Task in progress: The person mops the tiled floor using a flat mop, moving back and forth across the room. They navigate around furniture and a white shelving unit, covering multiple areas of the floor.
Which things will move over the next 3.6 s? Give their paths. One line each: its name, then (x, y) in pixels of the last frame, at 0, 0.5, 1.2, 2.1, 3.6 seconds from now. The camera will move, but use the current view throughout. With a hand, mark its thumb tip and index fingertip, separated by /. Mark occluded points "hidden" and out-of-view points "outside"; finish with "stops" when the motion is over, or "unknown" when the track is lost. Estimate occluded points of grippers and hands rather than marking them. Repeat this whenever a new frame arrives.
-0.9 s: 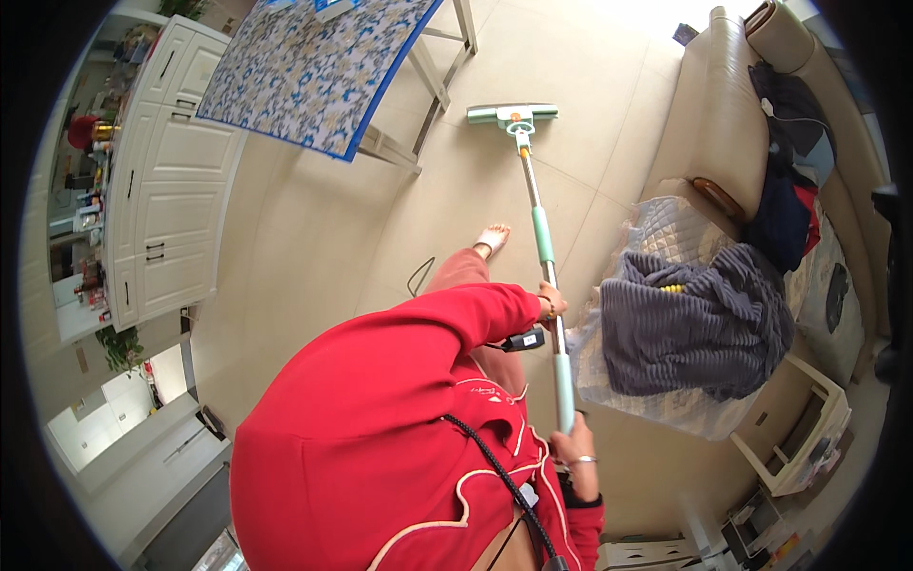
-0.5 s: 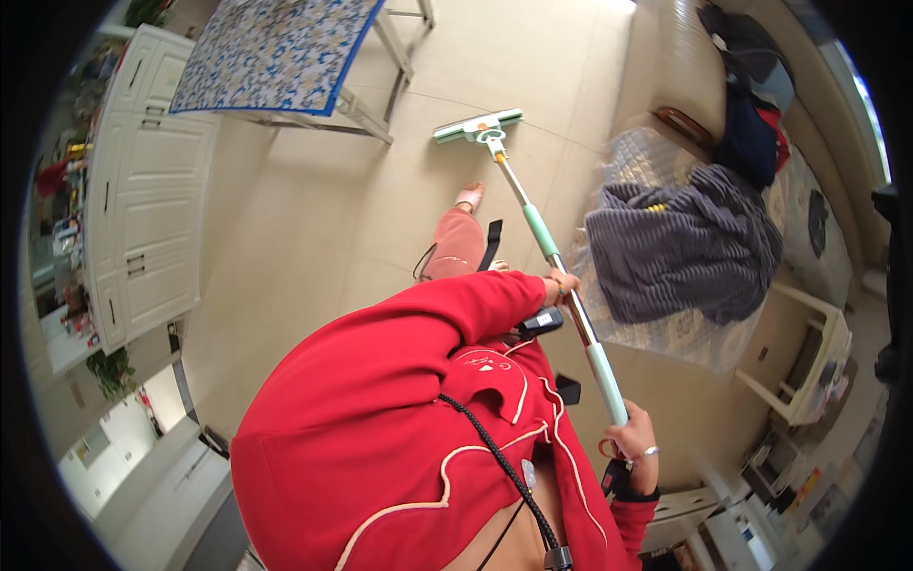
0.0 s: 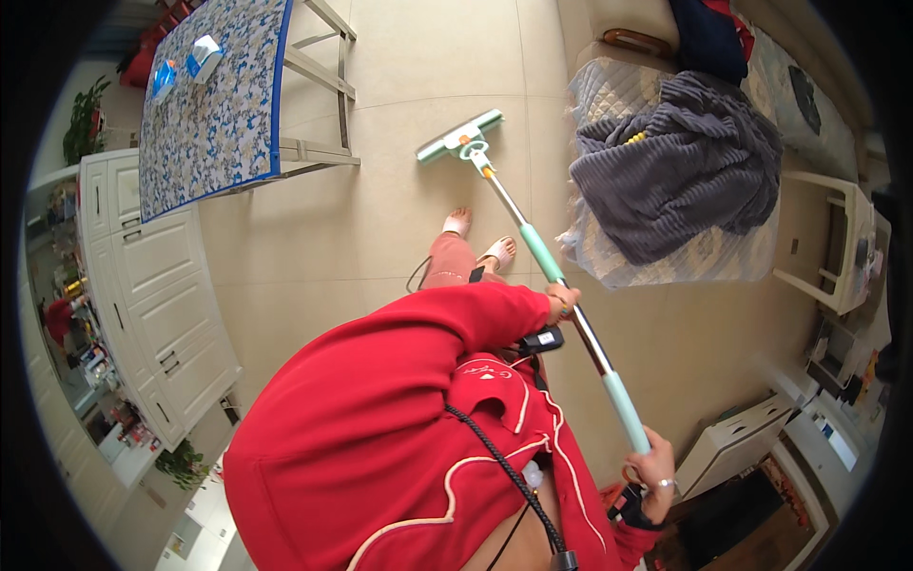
mint green flat mop: (545, 260) (541, 230) (496, 334) (537, 134) (512, 228)
left hand: (570, 293)/(566, 295) (550, 267)/(550, 268) (493, 366)/(482, 372) (531, 192)/(525, 194) (503, 249)/(499, 251)
right hand: (632, 457)/(636, 431) (554, 448)/(568, 420) (459, 497)/(473, 483) (517, 272)/(520, 271) (500, 404)/(507, 401)

